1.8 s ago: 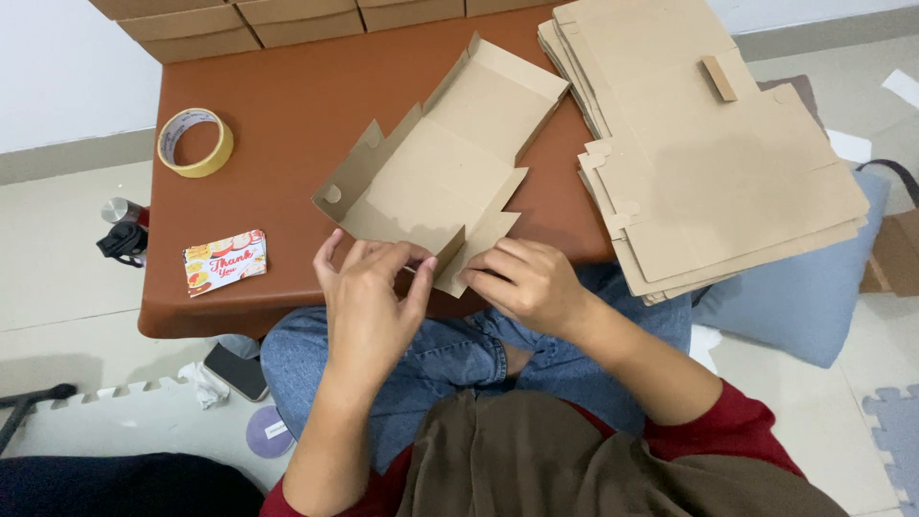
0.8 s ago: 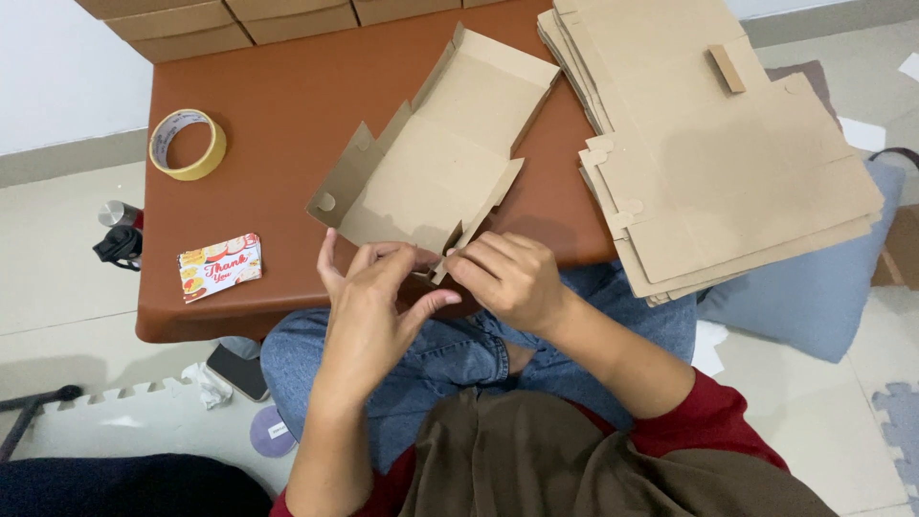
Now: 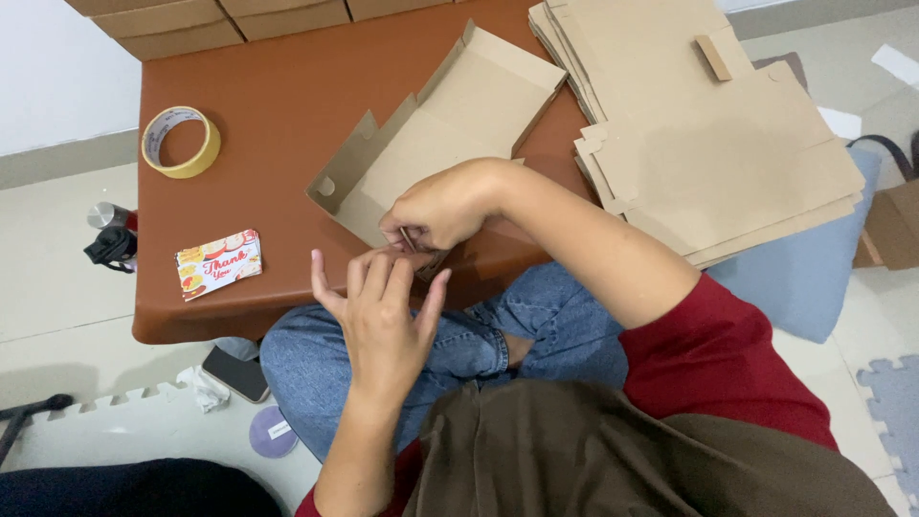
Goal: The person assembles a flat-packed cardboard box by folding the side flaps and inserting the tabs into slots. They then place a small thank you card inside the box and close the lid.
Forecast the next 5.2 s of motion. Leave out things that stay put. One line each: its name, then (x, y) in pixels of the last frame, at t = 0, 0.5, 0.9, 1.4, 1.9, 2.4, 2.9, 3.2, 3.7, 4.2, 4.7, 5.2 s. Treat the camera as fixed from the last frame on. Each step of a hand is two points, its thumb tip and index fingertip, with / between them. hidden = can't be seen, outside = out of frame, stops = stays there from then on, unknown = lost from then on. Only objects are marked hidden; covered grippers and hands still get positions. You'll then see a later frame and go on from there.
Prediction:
brown cardboard box with hinged lid: (431, 144) (413, 154) (418, 149) (415, 137) (409, 141) (410, 141) (405, 138) (409, 133) (411, 137) (400, 141) (390, 137) (407, 155)
left hand: (438, 272)/(420, 272) (368, 255)/(352, 234) (422, 235)/(425, 235) (422, 238)/(430, 246) (423, 240)/(431, 247) (420, 228)/(422, 239) (437, 236)/(421, 222) (435, 234)/(418, 236) (420, 219)/(403, 210) (322, 270)/(351, 235) (358, 218)/(372, 195) (380, 208)/(362, 209)
right hand: (424, 245)/(416, 254) (510, 209)/(479, 179) (479, 193)/(488, 188) (432, 212)/(438, 217) (418, 216)/(428, 221) (420, 223)/(432, 228) (440, 207)/(420, 216) (435, 203)/(422, 217) (443, 234)/(418, 211) (493, 130)/(458, 128) (468, 240)/(458, 230) (520, 239)/(511, 241)

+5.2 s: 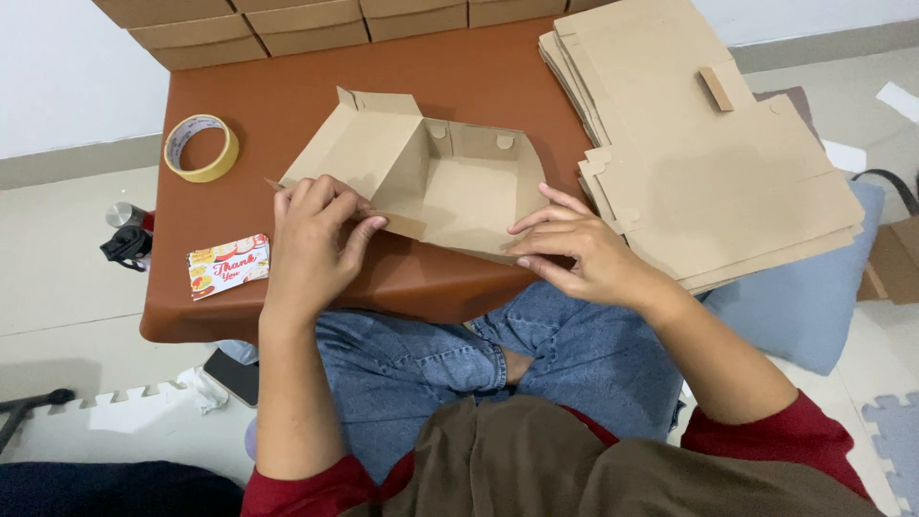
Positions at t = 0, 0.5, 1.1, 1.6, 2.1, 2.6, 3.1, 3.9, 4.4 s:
brown cardboard box with hinged lid: (414, 172) (422, 174) (431, 179) (430, 177) (432, 167) (435, 180) (441, 185) (439, 193) (446, 186)
left hand: (385, 221)/(367, 221) (430, 246)/(430, 246) (456, 235)/(458, 237) (463, 237)/(455, 235) (461, 243)/(455, 246) (445, 240)/(445, 245) (402, 280)/(379, 241) (400, 296)/(391, 293) (413, 280)/(402, 272)
right hand: (518, 258)/(510, 259) (489, 258)/(483, 245) (467, 260)/(473, 274) (466, 239)/(475, 255) (468, 229)/(476, 246) (473, 237)/(482, 248) (502, 221)/(491, 229) (414, 285)/(410, 281) (425, 290)/(425, 300)

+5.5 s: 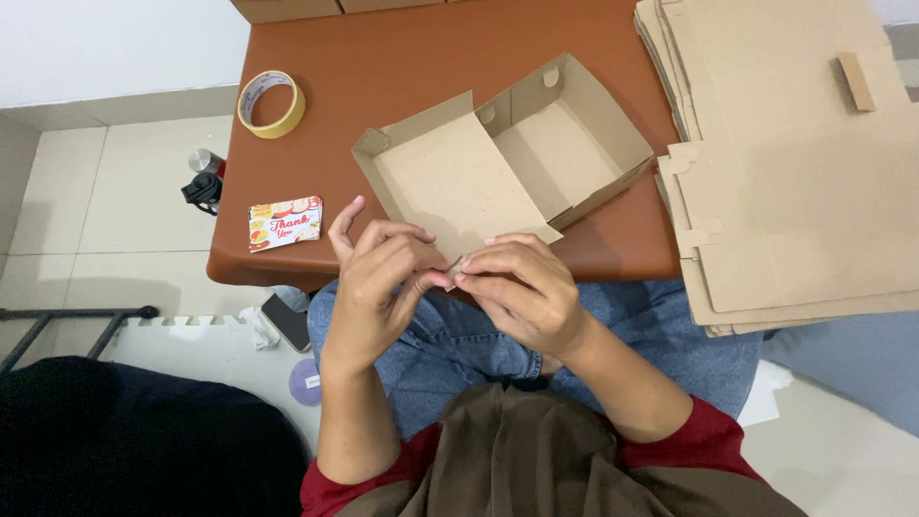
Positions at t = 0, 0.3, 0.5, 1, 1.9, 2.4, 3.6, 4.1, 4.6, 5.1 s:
brown cardboard box with hinged lid: (500, 165) (495, 165) (495, 168) (501, 172) (498, 183) (503, 188) (529, 164) stops
left hand: (456, 274)/(449, 271) (461, 301)/(446, 277) (464, 296)/(449, 283) (465, 303)/(452, 281) (496, 315)/(487, 307) (427, 278)/(425, 270) (523, 269)/(524, 275) (535, 282)/(539, 287) (529, 280)/(545, 281) (525, 283)/(546, 279)
right hand: (456, 273)/(460, 288) (458, 275)/(463, 289) (460, 275)/(463, 288) (470, 281)/(478, 300) (495, 299)/(491, 301) (529, 292)/(514, 313) (560, 259)/(568, 261) (562, 270)/(570, 272) (556, 273)/(562, 273) (554, 273)/(557, 271)

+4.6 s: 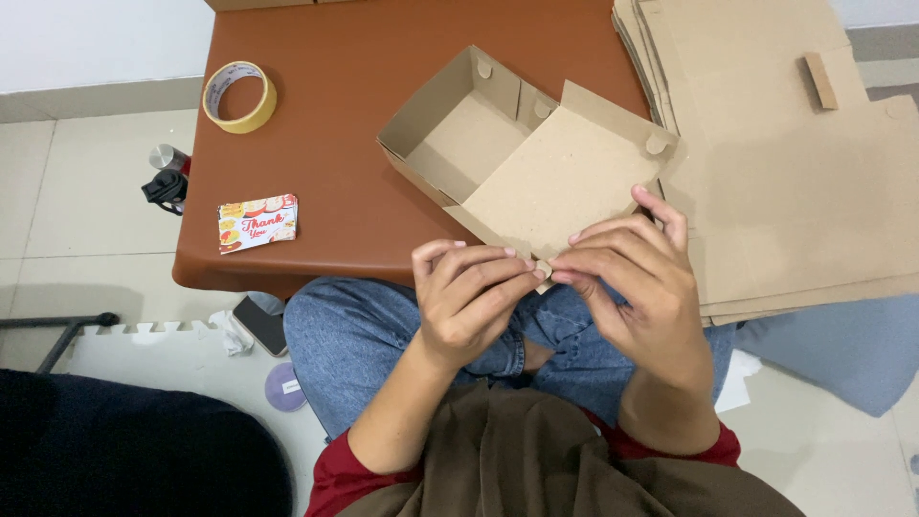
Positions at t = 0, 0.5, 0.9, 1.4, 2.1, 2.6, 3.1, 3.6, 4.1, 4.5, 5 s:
brown cardboard box with hinged lid: (523, 161) (521, 161) (518, 164) (516, 164) (510, 162) (512, 162) (512, 154) (503, 147) (486, 141) (479, 136) (490, 122)
left hand: (522, 275)/(539, 275) (518, 277)/(539, 274) (510, 291)/(535, 281) (526, 292)/(531, 290) (498, 286)/(516, 276) (506, 263)/(522, 258) (518, 258)/(521, 259) (528, 268)/(513, 262) (531, 232)/(525, 244) (516, 220)/(510, 212) (404, 218)/(395, 213)
right hand: (549, 266)/(555, 267) (547, 266)/(550, 265) (544, 269)/(545, 273) (542, 271)/(544, 274) (532, 274)/(539, 278) (541, 272)/(546, 284) (532, 256)/(531, 254) (529, 247)/(557, 255) (540, 249)/(548, 243) (568, 210)/(564, 216) (646, 122)/(630, 115)

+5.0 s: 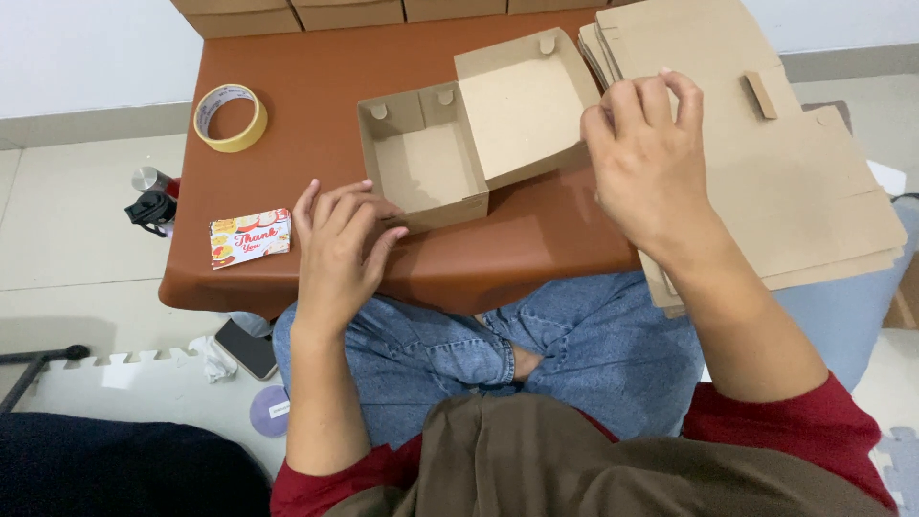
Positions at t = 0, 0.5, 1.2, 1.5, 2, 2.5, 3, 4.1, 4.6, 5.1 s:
brown cardboard box with hinged lid: (477, 136) (463, 126) (462, 124) stops
colorful thank you card: (250, 238) (250, 238) (250, 238) (250, 238) (247, 237) (256, 234) (241, 235) (406, 194) (465, 164) (461, 176)
left hand: (403, 225)/(395, 220) (517, 235)/(516, 203) (440, 222)/(440, 208) (335, 249)/(331, 225) (242, 266)/(227, 240) (228, 253)/(230, 243) (210, 259)/(212, 251) (348, 202)/(344, 177) (430, 166)/(436, 143) (425, 157)/(438, 154)
right hand: (620, 130)/(606, 125) (505, 274)/(498, 223) (497, 239)/(500, 198) (499, 194)/(476, 190) (269, 255)/(253, 238) (276, 241)/(272, 241) (266, 231)/(262, 232) (446, 200)/(451, 151) (508, 151)/(500, 151) (491, 156)/(489, 163)

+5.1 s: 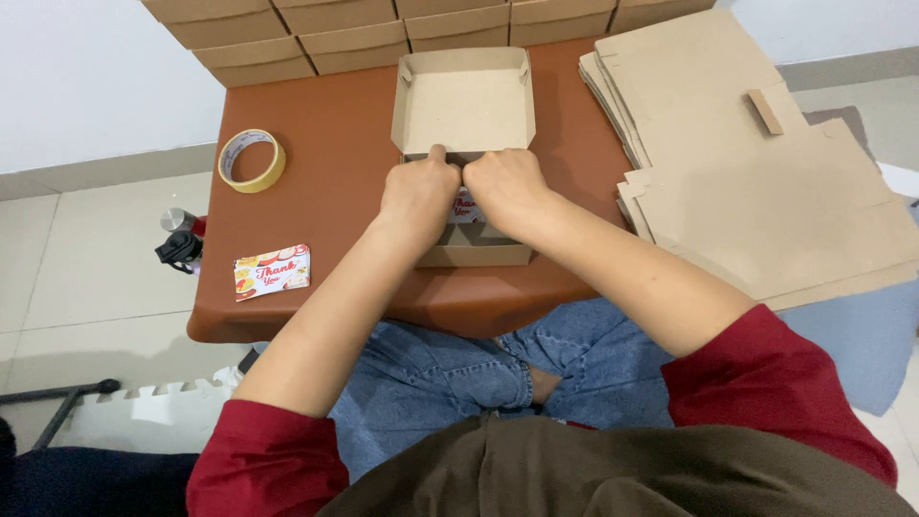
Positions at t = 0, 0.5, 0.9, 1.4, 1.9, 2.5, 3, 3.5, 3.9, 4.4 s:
brown cardboard box with hinged lid: (464, 146) (464, 146) (464, 146) (464, 154) (463, 156) (455, 166) (469, 199) (472, 218) (468, 216) (465, 214)
left hand: (428, 191)/(440, 187) (422, 197)/(434, 213) (424, 191)/(437, 202) (397, 121)/(386, 127) (387, 131)/(389, 141) (375, 175)/(370, 170) (378, 204)/(380, 184) (388, 237)/(388, 187) (414, 274)/(411, 243) (410, 269)/(409, 245)
right hand: (492, 186)/(490, 193) (491, 226)/(499, 204) (494, 202)/(496, 196) (532, 93)/(555, 70) (535, 112)/(530, 102) (536, 123)/(531, 108) (546, 170)/(521, 134) (557, 218)/(532, 173) (545, 246)/(524, 215) (540, 246)/(523, 222)

